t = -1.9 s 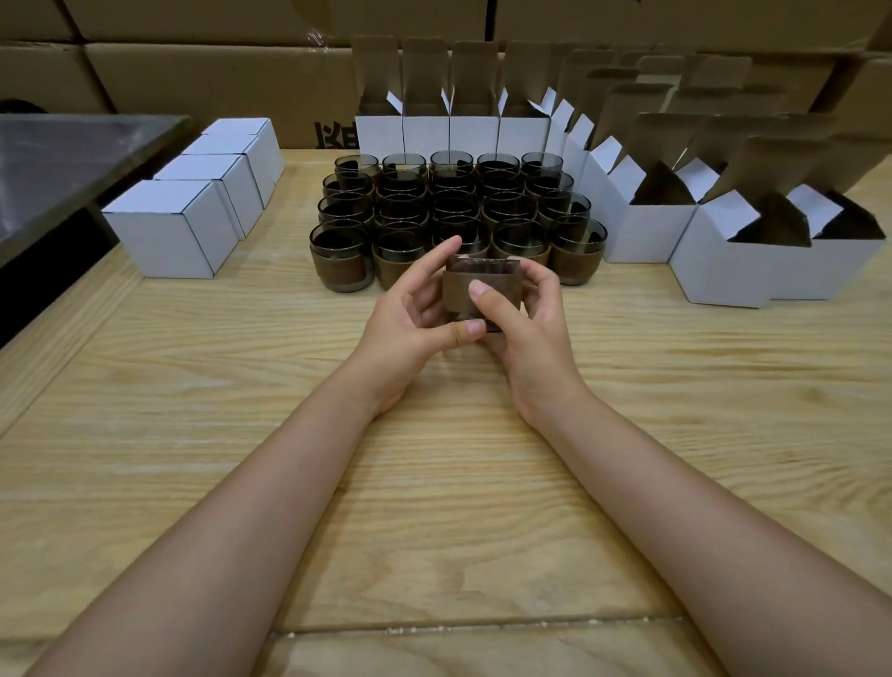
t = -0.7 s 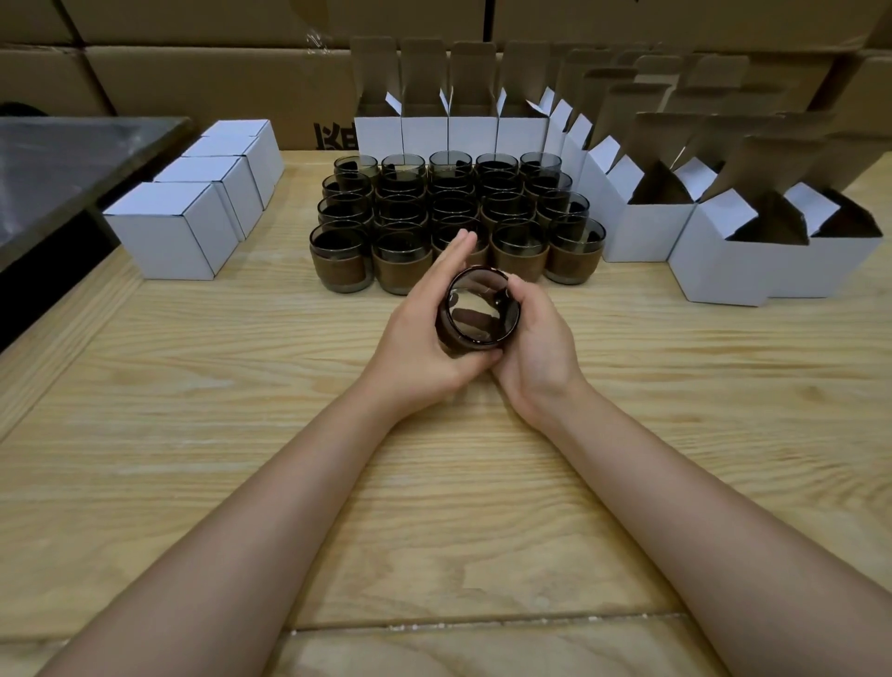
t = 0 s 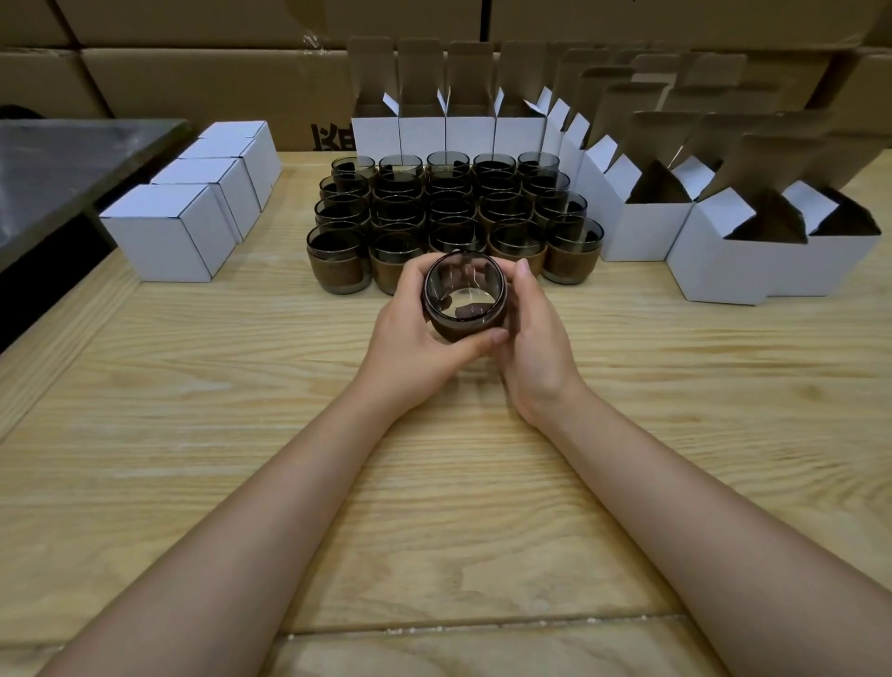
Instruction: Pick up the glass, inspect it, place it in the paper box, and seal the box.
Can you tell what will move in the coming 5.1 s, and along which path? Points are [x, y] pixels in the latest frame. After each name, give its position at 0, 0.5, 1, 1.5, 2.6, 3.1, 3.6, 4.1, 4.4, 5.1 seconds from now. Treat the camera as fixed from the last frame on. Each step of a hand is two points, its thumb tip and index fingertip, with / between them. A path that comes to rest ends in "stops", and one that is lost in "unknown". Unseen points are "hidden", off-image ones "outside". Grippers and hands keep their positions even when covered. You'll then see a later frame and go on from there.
smoked glass with brown sleeve: [464, 296] [465, 309] [480, 315] [469, 298] [452, 301] [420, 293] [403, 289] [391, 298] stops
white paper box: [732, 255] [732, 255] [732, 255] [732, 255] [732, 255] [732, 255] [728, 251] [660, 291] [548, 306] [518, 332]
left hand: [504, 335]/[454, 259] [499, 335]/[454, 262] [496, 340]/[468, 265] [514, 342]/[456, 256] [475, 322]/[429, 260] [450, 307]/[381, 252] [429, 302]/[358, 245] [474, 296]/[447, 233] [509, 324]/[518, 265] [480, 299]/[457, 267]
right hand: [512, 264]/[467, 264] [526, 252]/[467, 263] [524, 261]/[479, 270] [521, 258]/[469, 260] [463, 291]/[459, 300] [710, 216]/[801, 180] [722, 237]/[742, 260] [630, 266]/[652, 287] [510, 312]/[531, 302] [583, 303]/[541, 279]

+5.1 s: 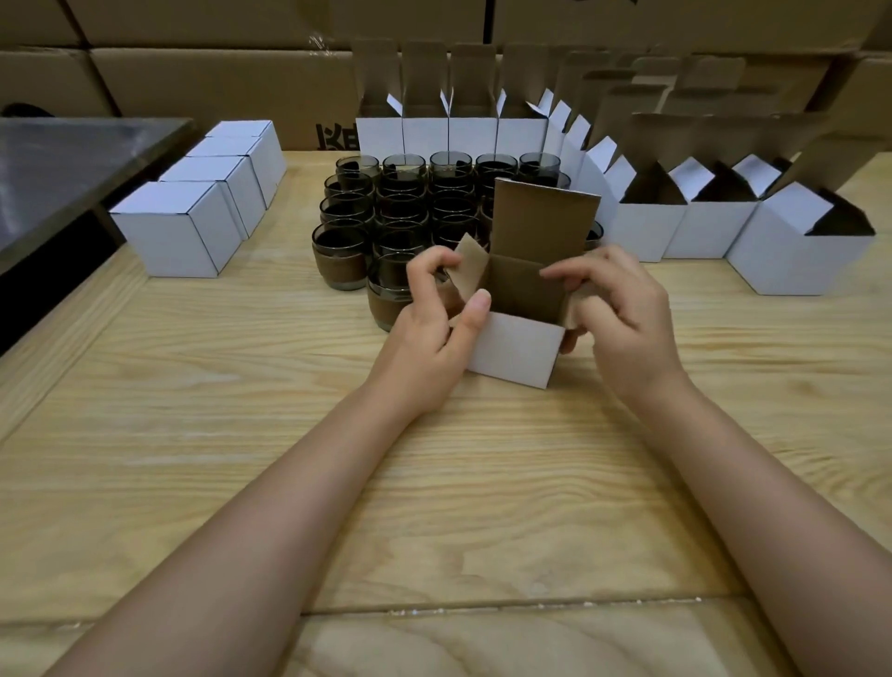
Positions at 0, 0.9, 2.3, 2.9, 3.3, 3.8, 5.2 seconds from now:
smoked glass with brown sleeve: [397, 295] [397, 295] [407, 225] [533, 291] [528, 307] [535, 311] hidden
white paper box: [519, 324] [546, 338] [538, 341] [535, 336] [534, 336] [535, 336] [531, 321]
left hand: [481, 294]/[459, 262] [518, 377]/[494, 251] [518, 374]/[492, 260] [514, 367]/[484, 255] [516, 365]/[486, 250] [515, 365]/[485, 246] [512, 337]/[485, 278]
right hand: [582, 299]/[541, 275] [607, 308]/[563, 242] [371, 204]/[406, 178] [504, 299]/[514, 250] [499, 311]/[509, 271] [615, 194]/[609, 166] [543, 293]/[538, 267]

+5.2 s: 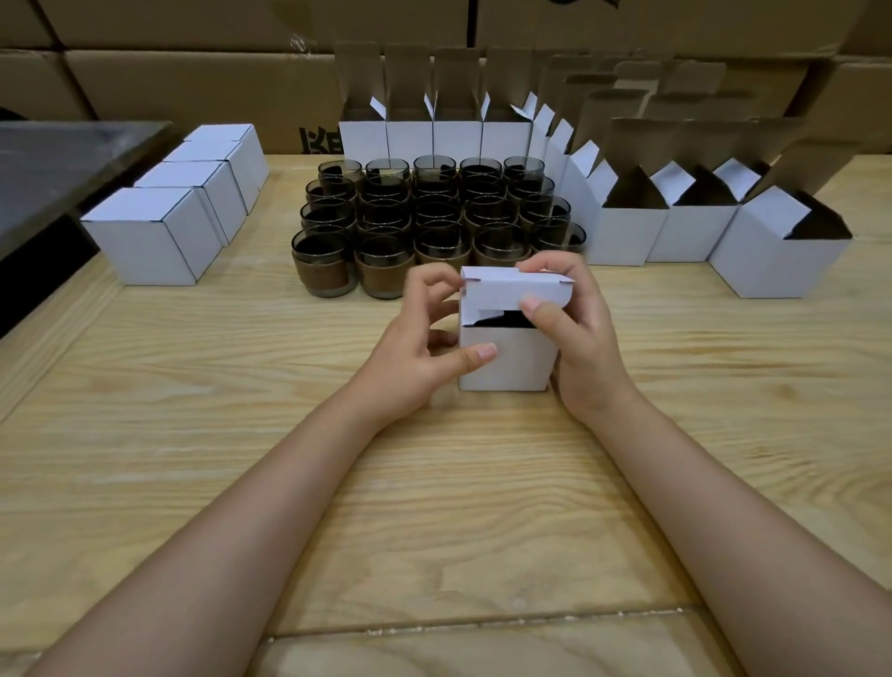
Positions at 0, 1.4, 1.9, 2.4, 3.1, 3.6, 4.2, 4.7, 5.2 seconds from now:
white paper box: [509, 332] [388, 344] [102, 314] [124, 272] [112, 273] stops
smoked glass with brown sleeve: hidden [556, 253] [556, 253] [556, 253] [556, 253] [556, 253] [559, 269] [478, 312] [477, 302]
left hand: [493, 345]/[465, 286] [438, 359]/[371, 341] [152, 312]/[80, 294] [162, 264]/[101, 248] [463, 316]/[465, 319] [475, 320]/[480, 327] [467, 320]/[475, 320] [488, 357]/[455, 267] [478, 335]/[470, 259]
right hand: [523, 302]/[519, 275] [525, 298]/[508, 266] [524, 303]/[498, 285] [528, 300]/[502, 286] [508, 312]/[493, 298] [537, 292]/[529, 268] [540, 257]/[551, 264] [448, 319]/[487, 289] [448, 337]/[480, 269]

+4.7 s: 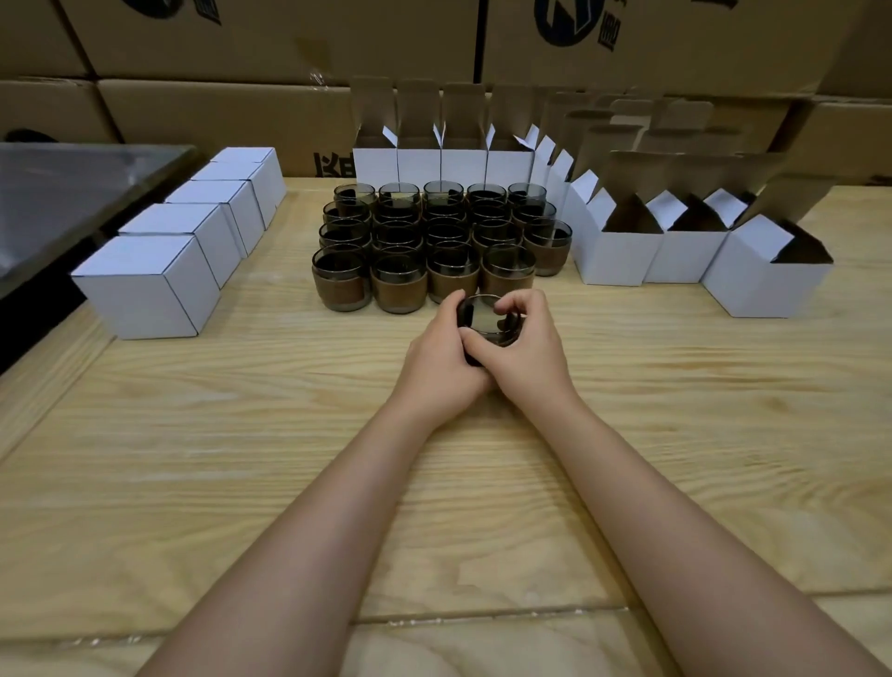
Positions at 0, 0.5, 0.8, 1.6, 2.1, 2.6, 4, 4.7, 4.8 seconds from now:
smoked glass with brown sleeve: [488, 327] [488, 316] [485, 319] [492, 329] [476, 314] [480, 315] [476, 309] [497, 307] [501, 309]
left hand: [497, 369]/[465, 285] [488, 348]/[482, 277] [494, 350]/[475, 282] [514, 370]/[497, 288] [508, 361]/[473, 278] [490, 352]/[475, 282] [508, 348]/[469, 281] [525, 359]/[480, 259] [532, 358]/[486, 257]
right hand: [460, 333]/[497, 305] [460, 349]/[491, 286] [456, 342]/[487, 285] [499, 279]/[504, 293] [501, 303]/[483, 268] [473, 344]/[483, 275] [511, 334]/[485, 267] [530, 269]/[490, 299] [529, 270]/[493, 299]

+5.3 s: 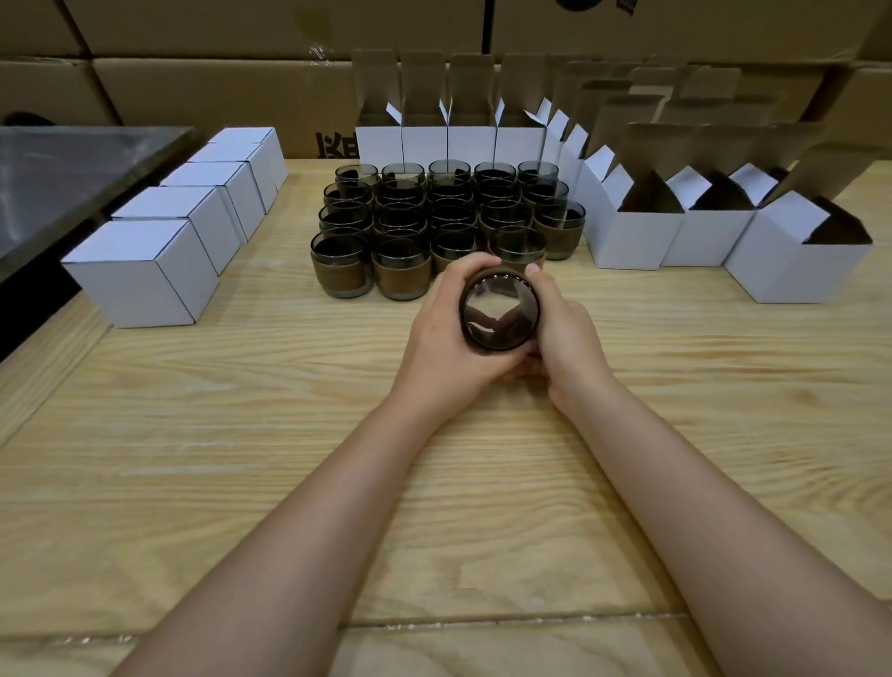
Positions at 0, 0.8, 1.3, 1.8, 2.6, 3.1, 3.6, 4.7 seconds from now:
smoked glass with brown sleeve: [500, 309] [497, 314] [479, 302] [477, 298] [501, 312] [496, 309] [484, 304] [491, 288]
left hand: [532, 347]/[498, 262] [506, 352]/[494, 274] [508, 334]/[482, 263] [517, 335]/[479, 257] [509, 345]/[498, 269] [509, 344]/[501, 269] [514, 340]/[490, 265] [482, 310]/[485, 267]
right hand: [528, 262]/[491, 304] [455, 316]/[480, 298] [478, 327]/[474, 288] [505, 300]/[490, 269] [470, 290]/[498, 280] [472, 286]/[485, 275] [505, 273]/[476, 268] [472, 303]/[502, 233]

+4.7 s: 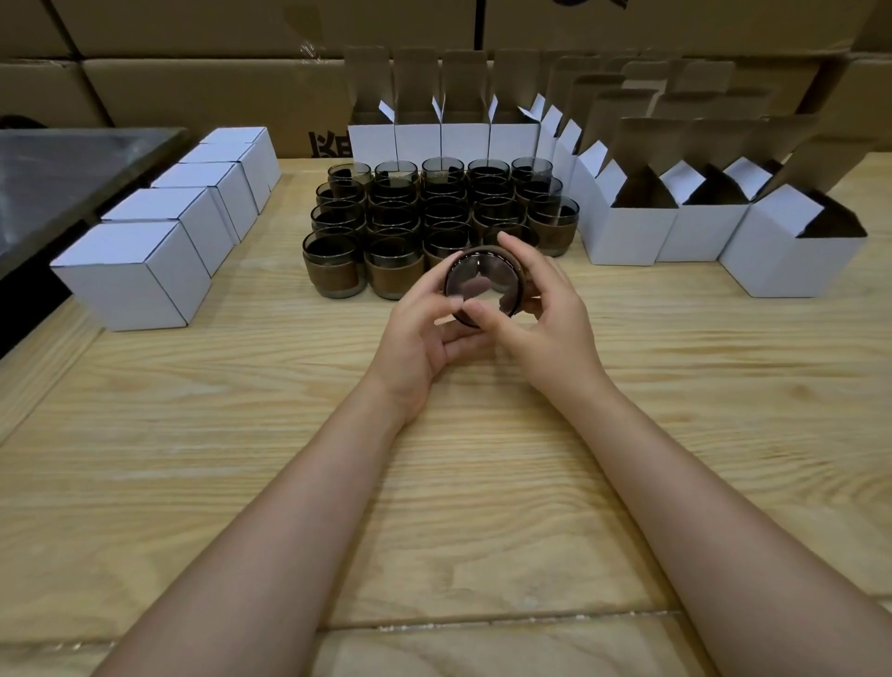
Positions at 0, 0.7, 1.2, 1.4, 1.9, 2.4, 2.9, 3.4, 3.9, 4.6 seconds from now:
left hand: [474, 308]/[478, 265] [499, 323]/[468, 249] [494, 332]/[470, 242] [485, 317]/[467, 241] [487, 327]/[445, 227] [499, 314]/[461, 227] [496, 326]/[444, 231] [488, 313]/[468, 244] [501, 328]/[439, 229] [472, 319]/[459, 245]
right hand: [464, 302]/[493, 231] [512, 257]/[474, 273] [465, 278]/[509, 257] [440, 307]/[521, 271] [474, 281]/[501, 279] [441, 310]/[525, 271] [475, 282]/[522, 276] [435, 312]/[527, 266] [478, 284]/[521, 276] [437, 308]/[523, 268]

